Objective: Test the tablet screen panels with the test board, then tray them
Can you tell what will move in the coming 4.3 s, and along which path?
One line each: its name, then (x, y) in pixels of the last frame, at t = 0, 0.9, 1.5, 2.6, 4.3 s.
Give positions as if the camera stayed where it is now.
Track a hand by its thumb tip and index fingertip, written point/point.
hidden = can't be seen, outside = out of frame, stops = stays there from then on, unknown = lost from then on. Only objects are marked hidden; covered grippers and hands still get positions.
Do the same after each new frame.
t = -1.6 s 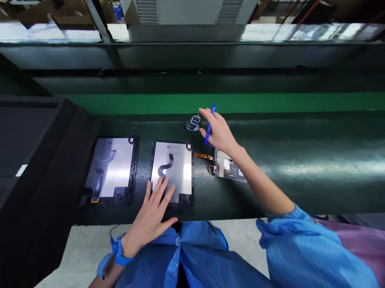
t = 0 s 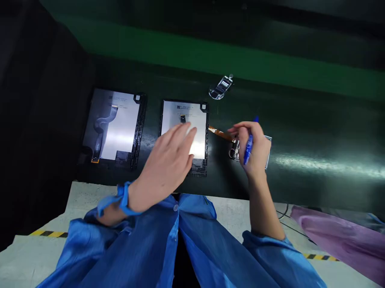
blue pen: (250, 142) (260, 131) (232, 138) (231, 141) (260, 145)
test board's orange ribbon cable: (221, 134) (228, 128) (210, 135) (215, 138) (236, 143)
left hand: (192, 156)/(203, 136) (178, 125)/(174, 115) (204, 123)/(193, 142) (205, 139)/(203, 145) unknown
right hand: (238, 128)/(232, 129) (237, 126)/(248, 125) (210, 134)/(222, 135) (207, 139)/(220, 139) (255, 135)/(247, 133)

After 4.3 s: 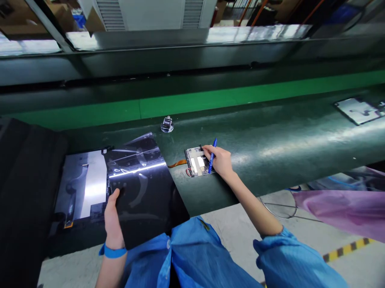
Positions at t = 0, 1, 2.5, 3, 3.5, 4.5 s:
blue pen: (212, 156) (184, 186) (260, 238) (214, 192) (186, 163) (180, 148)
tablet screen panel: hidden (155, 187) (170, 203) (169, 200) (173, 203) (180, 209)
clear protective film: hidden hidden (178, 197) (160, 193) (143, 188) (123, 173)
right hand: (204, 150)/(201, 150) (167, 191)/(182, 158) (219, 235)/(216, 228) unknown

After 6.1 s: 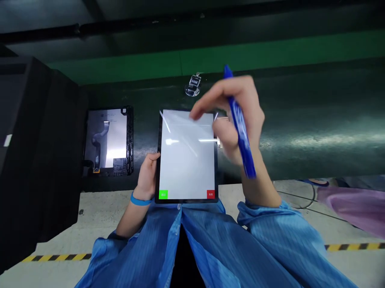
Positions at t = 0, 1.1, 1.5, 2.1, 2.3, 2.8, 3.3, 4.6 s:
blue pen: (239, 122) (261, 139) (246, 132) (234, 126) (287, 128) (231, 125) (254, 112) (243, 127)
tablet screen panel: (187, 156) (187, 156) (183, 151) (188, 157) (187, 157) (187, 158) (185, 157) (168, 152)
clear protective film: (189, 144) hidden hidden (187, 147) (210, 126) (187, 150) (186, 151) hidden
left hand: (161, 154)/(160, 155) (156, 156)/(159, 158) (158, 155)/(158, 158) (157, 146)/(175, 150) (157, 147)/(177, 149) (157, 149)/(174, 148) (155, 146)/(171, 147) (143, 157)/(141, 159)
right hand: (210, 118)/(207, 108) (229, 133)/(244, 108) unknown

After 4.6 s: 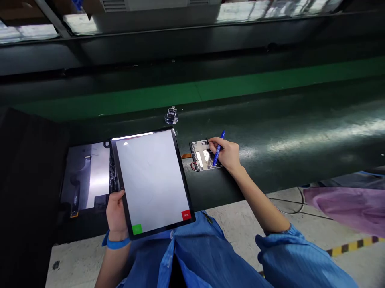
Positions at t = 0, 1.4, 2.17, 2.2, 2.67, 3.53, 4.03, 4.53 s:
blue pen: (219, 149) (213, 165) (194, 164) (195, 164) (196, 164) (217, 142) (210, 144) (202, 147)
tablet screen panel: (153, 182) (157, 195) (161, 196) (161, 196) (161, 196) outside outside outside
test board's orange ribbon cable: (186, 156) (182, 158) (180, 166) (180, 166) (181, 166) (191, 151) (185, 151) (180, 154)
left hand: (125, 192)/(124, 194) (125, 185)/(142, 167) (173, 170)/(174, 176) (174, 172)/(175, 178) (177, 172)/(171, 179) unknown
right hand: (211, 143)/(207, 143) (197, 162)/(194, 159) (176, 170)/(186, 163) (176, 170)/(187, 163) (175, 172)/(187, 164) (191, 144)/(202, 137) (185, 146)/(197, 141) (180, 147)/(191, 145)

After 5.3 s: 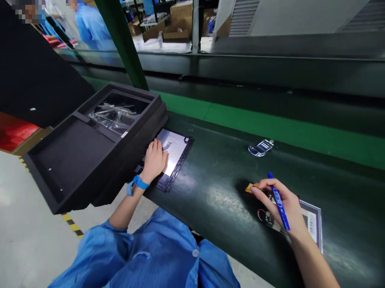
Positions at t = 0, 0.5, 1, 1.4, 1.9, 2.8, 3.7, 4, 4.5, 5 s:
blue pen: (279, 201) (279, 201) (281, 196) (247, 218) (228, 212) (261, 195) (270, 202) (268, 203) stops
tablet screen panel: (168, 158) (172, 162) (198, 173) (210, 176) (209, 173) (208, 176) (216, 174) stops
tablet screen panel: hidden hidden (197, 168) (207, 170) stops
test board's orange ribbon cable: (251, 189) (251, 189) (255, 191) (228, 181) (228, 181) (236, 190) (250, 184) stops
left hand: (166, 152)/(160, 142) (167, 157)/(161, 148) (180, 178)/(180, 163) (193, 185)/(192, 168) (193, 184)/(191, 169) (217, 167)/(209, 168) (236, 184)/(234, 186) (235, 185)/(233, 189) stops
right hand: (250, 188)/(258, 189) (251, 188)/(257, 189) (254, 182)/(264, 183) (235, 193)/(233, 193) (208, 194)/(216, 208) (238, 189)/(248, 189) (243, 187)/(254, 193) (241, 188)/(255, 196) stops

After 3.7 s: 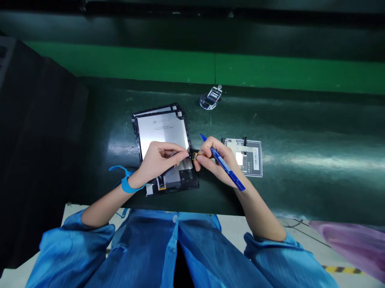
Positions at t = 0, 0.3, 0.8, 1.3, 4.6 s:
blue pen: (222, 162) (221, 164) (220, 166) (220, 166) (266, 144)
tablet screen panel: (166, 152) (166, 152) (166, 152) (166, 152) (191, 130)
left hand: (189, 155)/(188, 157) (189, 156)/(188, 161) (190, 157)/(188, 162) (190, 157)/(188, 161) (153, 117)/(168, 128)
right hand: (196, 156)/(208, 157) (195, 158)/(209, 160) (195, 159)/(208, 162) (195, 160)/(209, 163) (255, 113)/(243, 99)

